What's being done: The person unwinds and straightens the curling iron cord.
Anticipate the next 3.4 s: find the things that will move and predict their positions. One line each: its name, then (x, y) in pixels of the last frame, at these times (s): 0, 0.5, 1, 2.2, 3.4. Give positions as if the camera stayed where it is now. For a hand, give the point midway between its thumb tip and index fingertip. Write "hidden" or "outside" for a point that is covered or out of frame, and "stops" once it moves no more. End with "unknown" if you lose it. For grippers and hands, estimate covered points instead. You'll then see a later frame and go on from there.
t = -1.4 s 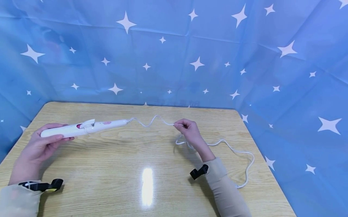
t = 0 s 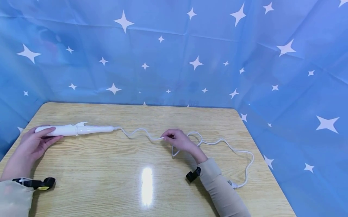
left hand: (56, 126) (57, 124) (59, 121) (92, 129) unknown
right hand: (166, 138) (172, 136) (205, 130) (207, 140) unknown

